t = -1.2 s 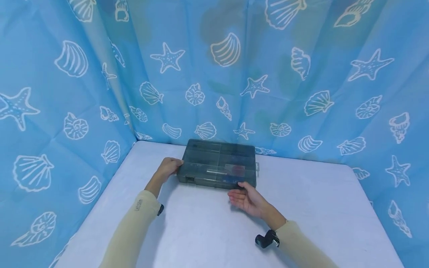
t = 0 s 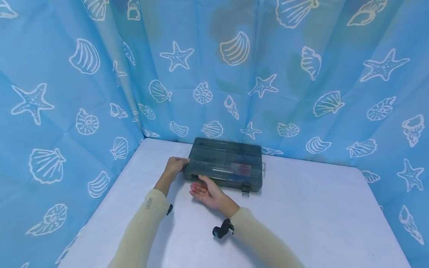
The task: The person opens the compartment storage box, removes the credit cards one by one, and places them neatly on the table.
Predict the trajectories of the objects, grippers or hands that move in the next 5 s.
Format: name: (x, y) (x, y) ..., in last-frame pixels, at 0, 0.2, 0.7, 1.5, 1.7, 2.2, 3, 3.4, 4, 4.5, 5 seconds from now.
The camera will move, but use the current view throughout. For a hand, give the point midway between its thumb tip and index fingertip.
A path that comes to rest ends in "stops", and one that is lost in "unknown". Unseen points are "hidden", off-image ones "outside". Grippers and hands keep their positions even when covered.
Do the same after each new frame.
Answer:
translucent gray compartment storage box with hinged lid: (225, 163) (225, 163) (225, 163) (224, 163) (225, 163) (224, 164) (224, 166) (225, 160) (227, 153) stops
left hand: (192, 159) (192, 160) (191, 159) (192, 159) (191, 159) (192, 159) (187, 151) (187, 134) (193, 125) (190, 151) (190, 164)
right hand: (202, 176) (199, 173) (196, 179) (252, 165) (265, 165) (266, 170) (270, 164) (277, 142) (277, 125) (259, 145) (250, 162)

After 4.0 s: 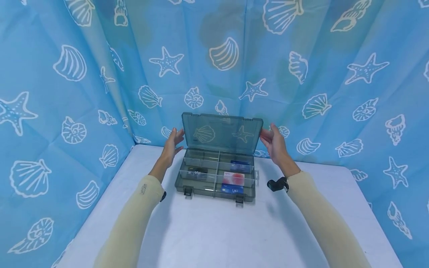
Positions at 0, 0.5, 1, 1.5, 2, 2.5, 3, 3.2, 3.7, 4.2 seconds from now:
white card with red circles: (234, 179) (234, 179) (234, 179) (223, 179) (223, 179) (224, 178) (225, 176) (227, 175) (228, 173) (230, 169)
left hand: (184, 129) (182, 155) (183, 169) stops
right hand: (268, 127) (251, 148) (243, 165) (235, 167) (236, 167) (239, 172) (240, 169) (240, 166) (241, 165) (243, 161)

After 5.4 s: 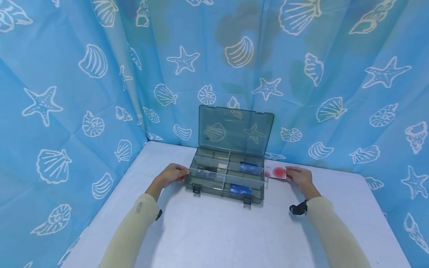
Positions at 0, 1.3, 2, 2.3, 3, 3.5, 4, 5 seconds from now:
right hand: (287, 167) (292, 165) (248, 185) (246, 188) (245, 181) (246, 180) (243, 182) (246, 177)

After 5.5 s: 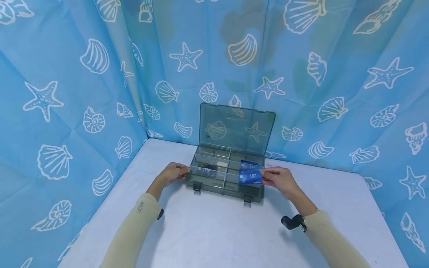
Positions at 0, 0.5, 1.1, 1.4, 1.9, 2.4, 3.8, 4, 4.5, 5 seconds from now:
blue credit card: (251, 176) (283, 175) (277, 181) stops
right hand: (263, 170) (297, 170) (290, 176) (288, 177) (289, 178) (292, 177) (295, 170) (293, 166) (292, 164) (294, 175)

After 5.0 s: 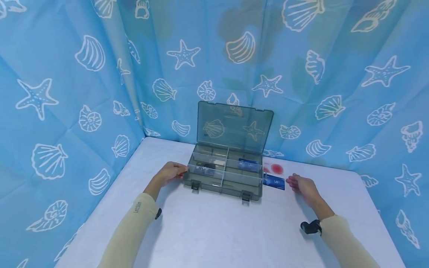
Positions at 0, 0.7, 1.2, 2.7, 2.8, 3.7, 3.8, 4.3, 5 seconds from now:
blue credit card: (249, 165) (249, 165) (249, 165) (249, 165) (249, 165) (249, 165) (249, 165) (245, 163) (238, 160)
right hand: (291, 173) (290, 172) (284, 179) (282, 179) (282, 180) (260, 150) (252, 151) (244, 151) (248, 150)

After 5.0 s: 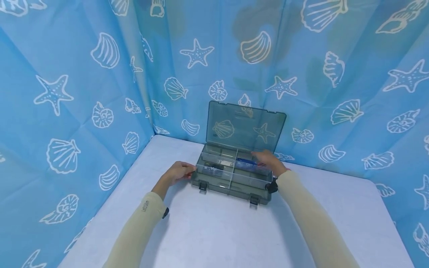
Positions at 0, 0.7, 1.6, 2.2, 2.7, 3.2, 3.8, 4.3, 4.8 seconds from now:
blue credit card: (247, 162) (247, 160) (294, 180) (283, 198) stops
right hand: (258, 152) (255, 157) (305, 177) (295, 194) (298, 196) stops

